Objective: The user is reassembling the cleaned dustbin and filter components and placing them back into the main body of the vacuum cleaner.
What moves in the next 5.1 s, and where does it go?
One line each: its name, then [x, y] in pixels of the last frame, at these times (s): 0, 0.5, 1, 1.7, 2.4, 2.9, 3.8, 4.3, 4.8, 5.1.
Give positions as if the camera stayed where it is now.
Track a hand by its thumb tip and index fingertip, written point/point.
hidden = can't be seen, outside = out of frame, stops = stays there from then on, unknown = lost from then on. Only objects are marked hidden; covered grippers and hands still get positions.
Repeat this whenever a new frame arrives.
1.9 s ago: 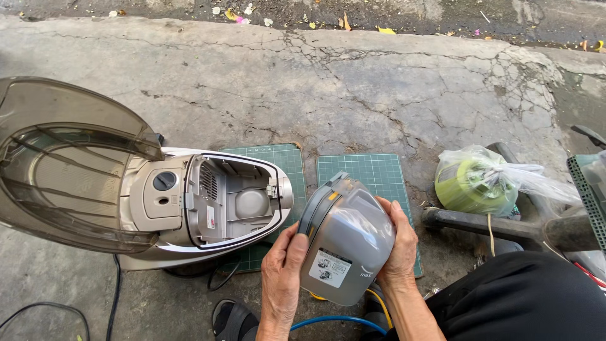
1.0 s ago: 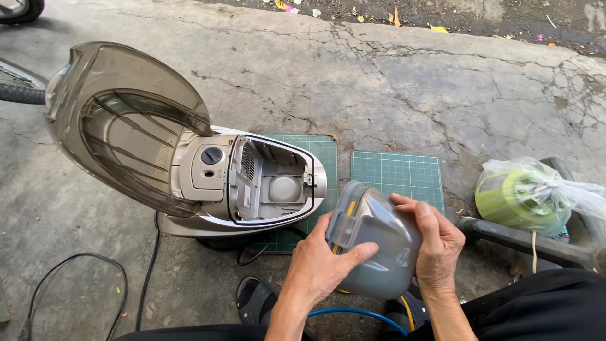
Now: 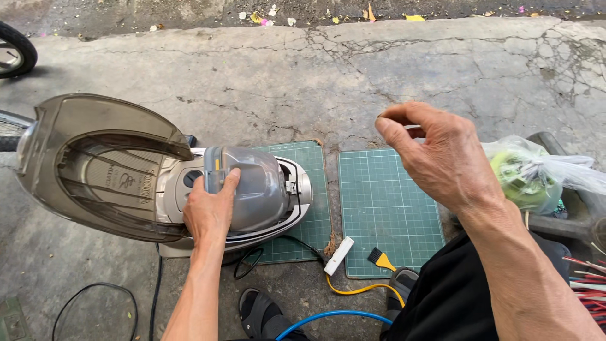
left hand: [236, 175]/[220, 190] [244, 179]/[225, 190] [242, 187]/[220, 196] [239, 193]/[218, 180] [239, 194]/[220, 180] [247, 204]/[241, 192] [286, 219]/[267, 195] [281, 225]/[267, 194] [280, 230]/[267, 195] [281, 231]/[267, 195]
right hand: [384, 127]/[377, 130] [381, 149]/[382, 145] [371, 163]/[373, 147] [328, 171]/[339, 161] [293, 195]/[292, 183] [296, 196]/[297, 179] [295, 197]/[294, 185] [298, 201]/[295, 186] [310, 184]/[312, 177] [284, 185]/[312, 181]

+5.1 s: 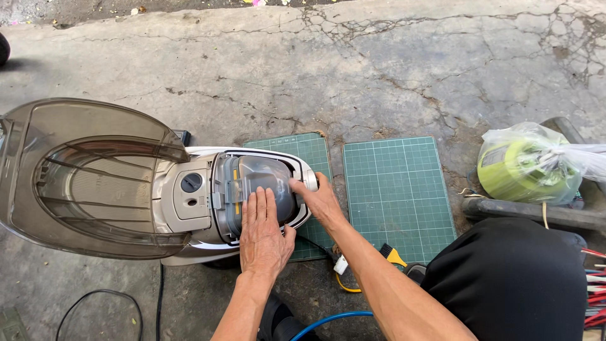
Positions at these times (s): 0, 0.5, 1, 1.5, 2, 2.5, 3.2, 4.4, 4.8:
left hand: [286, 234]/[270, 196] [286, 235]/[270, 197] [284, 232]/[270, 192] [284, 235]/[271, 192] [285, 237]/[271, 191] [292, 203]/[290, 182] [285, 222]/[268, 165] [219, 225]/[215, 212] [236, 246]/[228, 235]
right hand: [289, 186]/[317, 178] [298, 186]/[317, 177] [299, 188]/[317, 178] [307, 188]/[319, 178] [306, 184]/[318, 184] [309, 183]/[320, 184] [296, 179]/[317, 178] [279, 182]/[287, 164] [290, 175]/[291, 176]

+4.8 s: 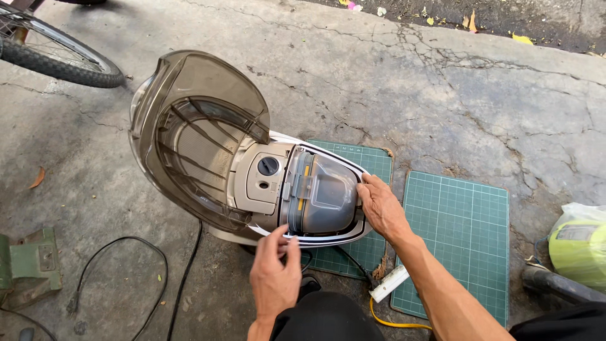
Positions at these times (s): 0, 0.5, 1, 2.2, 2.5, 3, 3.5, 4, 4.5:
grey translucent dustbin with filter: [322, 194] [330, 216] [330, 216] [333, 218] [333, 219] [330, 220] [329, 219] [326, 219] [314, 223]
canister vacuum cleaner with open lid: [259, 181] [268, 192] [265, 191] stops
left hand: [296, 247]/[289, 233] [310, 227]/[305, 210] [321, 222]/[300, 209] [309, 221]/[303, 209] [301, 231]/[316, 200] [300, 227]/[302, 208] [301, 226]/[303, 205] [291, 282]/[287, 266] [302, 267]/[279, 239]
right hand: [360, 191]/[355, 191] [370, 223]/[372, 209] [367, 234]/[384, 224] [369, 240]/[378, 226] [369, 239]/[378, 226] [369, 238]/[378, 227] [370, 238]/[372, 228] [364, 231]/[367, 214] [315, 220]/[318, 194]

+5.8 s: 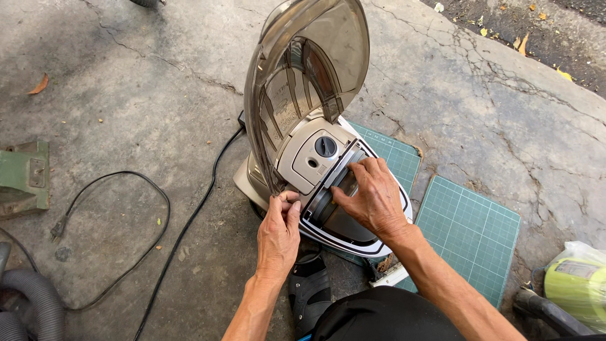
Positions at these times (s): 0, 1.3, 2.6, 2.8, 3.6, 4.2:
grey translucent dustbin with filter: [348, 201] [367, 196] [358, 199] [364, 195] [355, 194] [350, 196]
left hand: [297, 208]/[295, 201] [347, 201]/[353, 185] [350, 205]/[366, 179] [379, 231]/[384, 187] [352, 247]/[404, 213] [348, 246]/[397, 214]
right hand: [334, 193]/[349, 173] [406, 218]/[417, 223] [402, 224]/[414, 223] [403, 219]/[414, 218] [403, 223]/[413, 216] [401, 222]/[411, 212]

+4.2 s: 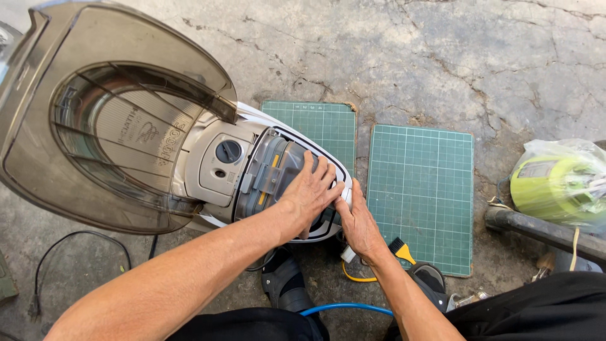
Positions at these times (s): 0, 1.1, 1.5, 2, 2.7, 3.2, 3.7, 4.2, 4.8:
left hand: [301, 239]/[340, 188] [305, 240]/[346, 186] [304, 241]/[350, 185] [304, 234]/[313, 176] [282, 190]/[256, 174] [270, 179]/[250, 172] [284, 184]/[249, 167] [275, 185]/[247, 168] [274, 185]/[244, 163]
right hand: [338, 199]/[353, 181] [341, 198]/[355, 179] [341, 196]/[357, 180] [336, 199]/[330, 172] [339, 203]/[332, 174] [331, 201]/[327, 172] [331, 204]/[328, 166] [324, 201]/[348, 180] [335, 204]/[341, 174]

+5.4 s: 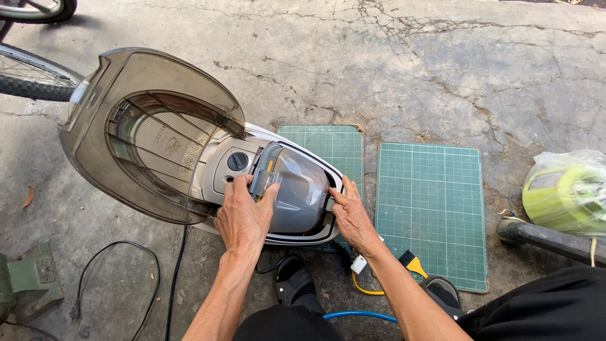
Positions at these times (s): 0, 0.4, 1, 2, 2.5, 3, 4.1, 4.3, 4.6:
grey translucent dustbin with filter: [291, 189] [290, 188] [292, 181] [501, 135] outside [603, 177] [580, 170] stops
small yellow brush with black bristles: [412, 263] [412, 263] [412, 263] [412, 263] [406, 255] [384, 266] [382, 231] [381, 237] [383, 236]
left hand: [278, 191]/[251, 186] [276, 189]/[251, 185] [278, 179]/[253, 174] outside [424, 284]/[435, 276] [411, 282]/[414, 275] [384, 232]/[390, 234] [382, 230]/[386, 238] [387, 238]/[392, 237]
right hand: [336, 214]/[326, 192] [336, 214]/[323, 207] [334, 214]/[323, 204] [565, 178]/[535, 144] outside/[586, 169] outside/[574, 168] [598, 217]/[543, 164] [604, 221]/[545, 166] [604, 221]/[542, 164]

